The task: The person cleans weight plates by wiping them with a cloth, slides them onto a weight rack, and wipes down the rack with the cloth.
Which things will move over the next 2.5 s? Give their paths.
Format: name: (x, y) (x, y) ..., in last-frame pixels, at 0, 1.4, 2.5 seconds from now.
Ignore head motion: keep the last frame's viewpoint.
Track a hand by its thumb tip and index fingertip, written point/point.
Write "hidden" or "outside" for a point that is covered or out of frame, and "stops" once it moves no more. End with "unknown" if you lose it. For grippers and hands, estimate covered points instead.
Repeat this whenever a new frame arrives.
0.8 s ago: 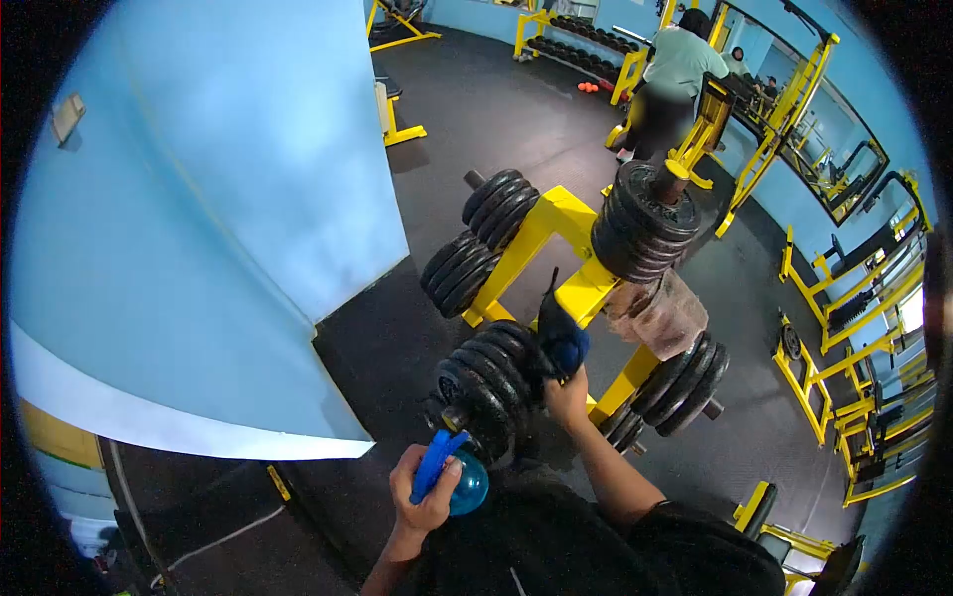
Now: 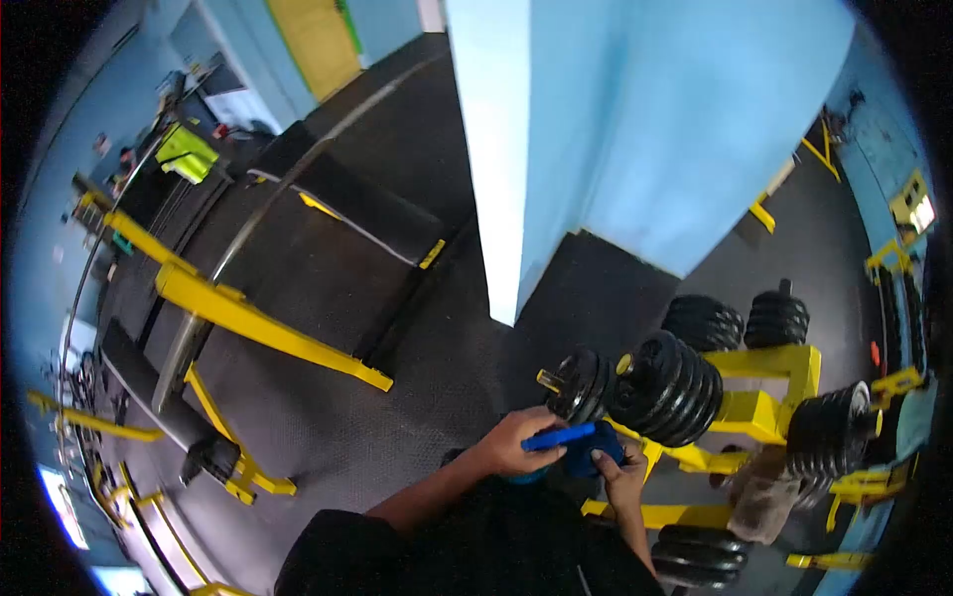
teal bottle with blue handle: (536, 457) outside outside
dark blue cloth: (594, 451) outside outside
left hand: (561, 449)/(565, 428) outside outside
right hand: (594, 456)/(598, 452) outside outside

